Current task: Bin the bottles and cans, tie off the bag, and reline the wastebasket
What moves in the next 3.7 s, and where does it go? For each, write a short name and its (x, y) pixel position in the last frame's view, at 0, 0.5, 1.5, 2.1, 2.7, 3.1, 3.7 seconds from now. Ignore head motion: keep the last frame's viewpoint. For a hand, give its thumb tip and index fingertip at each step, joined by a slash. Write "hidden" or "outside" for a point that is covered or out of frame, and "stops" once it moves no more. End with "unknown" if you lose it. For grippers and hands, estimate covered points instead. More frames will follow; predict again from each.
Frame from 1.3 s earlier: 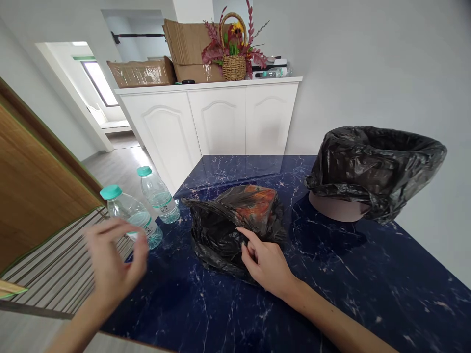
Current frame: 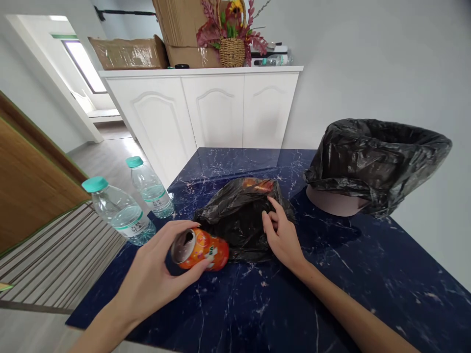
orange soda can: (201, 250) (102, 268) (115, 245) stops
orange soda can: (259, 185) (259, 185) (259, 185) (259, 185) (260, 187) (267, 199) (192, 179)
black plastic bag: (241, 218) (239, 222) (239, 221) (246, 221) (257, 205) (255, 215) (254, 210)
left hand: (205, 255)/(200, 227) (115, 260)/(81, 239) unknown
right hand: (264, 215)/(267, 196) (263, 220)/(264, 207) (250, 231)/(242, 232) (260, 216)/(258, 197) (277, 199)/(283, 182) (291, 192)/(287, 184) (286, 195)/(286, 187)

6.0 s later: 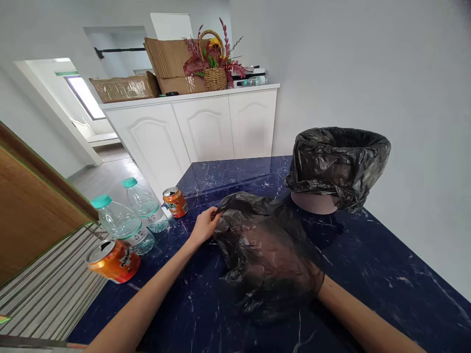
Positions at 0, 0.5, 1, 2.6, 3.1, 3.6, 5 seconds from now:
black plastic bag: (265, 255) (252, 255) (242, 250) (255, 256) (257, 260) (259, 258) (269, 261)
left hand: (225, 214)/(222, 218) (205, 208)/(206, 210) (214, 221)/(217, 217) (205, 214)/(198, 203) (224, 246)/(223, 218) (226, 238)/(230, 224) (210, 268)/(219, 253)

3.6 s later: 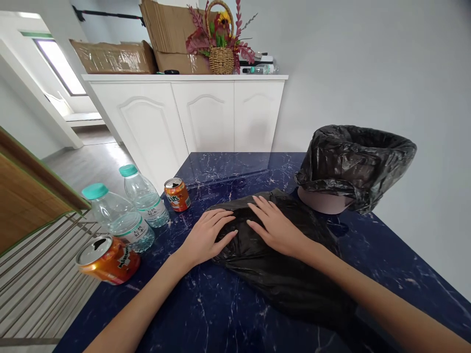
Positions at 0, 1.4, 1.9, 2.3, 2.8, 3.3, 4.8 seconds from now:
black plastic bag: (272, 257) (289, 261) (278, 255) (256, 254) (255, 255) (267, 272) (275, 253)
left hand: (237, 235)/(239, 220) (226, 269)/(232, 253) (216, 269)/(230, 244) (208, 280)/(217, 249) (195, 288)/(186, 283) (214, 349)/(187, 276) (245, 297)/(253, 259)

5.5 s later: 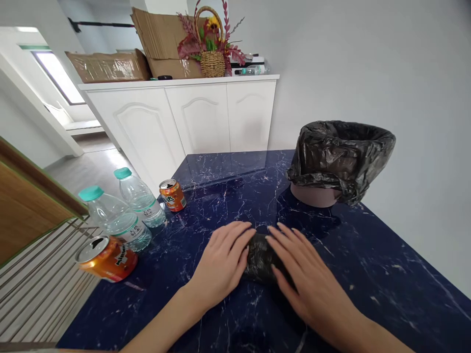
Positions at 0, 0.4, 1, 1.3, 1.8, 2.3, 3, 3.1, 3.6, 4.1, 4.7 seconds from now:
black plastic bag: (262, 257) (268, 254) (264, 257) (269, 246) (352, 239) (362, 247) (370, 246) stops
wastebasket with black liner: (336, 165) (336, 165) (336, 165) (336, 165) (336, 165) (336, 165) (336, 165) (336, 165) (326, 168) (326, 168) (289, 181)
left hand: (247, 250)/(256, 227) (250, 256)/(260, 234) (237, 242)/(241, 222) (230, 234)/(232, 222) (231, 235)/(232, 224) (234, 236)/(234, 226) (234, 241)/(235, 232) (233, 241)/(234, 232) (232, 242)/(234, 235) (232, 243)/(234, 237) (228, 235)/(229, 229)
right hand: (274, 266)/(266, 235) (262, 270)/(259, 238) (265, 298)/(254, 267) (269, 287)/(264, 257) (366, 276)/(353, 252) (359, 245)/(360, 229) (367, 227)/(364, 204) (367, 209)/(373, 183) (333, 155)/(347, 139) (328, 151)/(348, 144) (309, 171)/(323, 161)

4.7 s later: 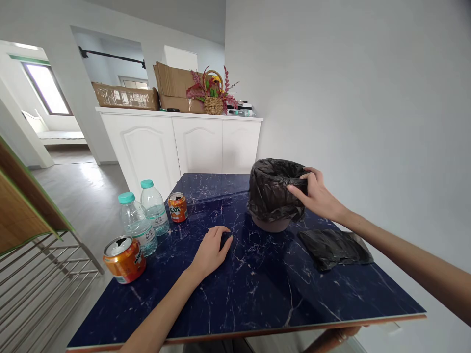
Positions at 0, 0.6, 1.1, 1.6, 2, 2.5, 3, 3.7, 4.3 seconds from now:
clear water bottle with teal cap: (155, 208) (155, 208) (155, 208) (155, 208) (158, 209) (179, 128) (262, 169) (241, 189) hidden
wastebasket with black liner: (277, 195) (248, 214) stops
left hand: (232, 237)/(231, 234) (212, 220)/(211, 218) (215, 223)/(206, 211) (200, 224)/(192, 206) (167, 179)/(146, 176) (178, 123)/(154, 102) (277, 159)/(262, 145) (253, 188)/(244, 178) (245, 170)/(236, 173)
right hand: (290, 187)/(298, 182) (285, 222)/(297, 194) (280, 268)/(273, 267) (291, 272)/(294, 288) (296, 269)/(295, 283) stops

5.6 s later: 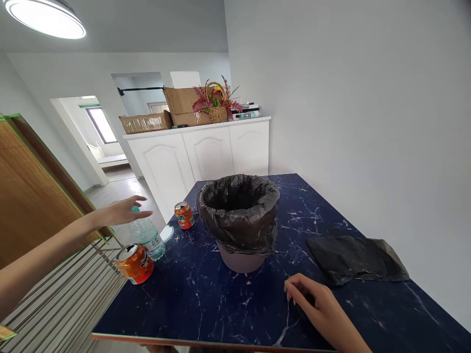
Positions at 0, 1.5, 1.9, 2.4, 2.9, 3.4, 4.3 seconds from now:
orange soda can: (135, 265) (135, 265) (135, 265) (135, 265) (135, 265) (136, 265) (199, 173)
orange soda can: (184, 216) (184, 216) (186, 225) (201, 165) (234, 208) stops
left hand: (154, 205)/(149, 201) (193, 195)/(190, 189) (194, 218)/(194, 213) (195, 154)/(193, 149) (184, 183)/(184, 175) (153, 249)/(150, 245) (185, 158)/(192, 165)

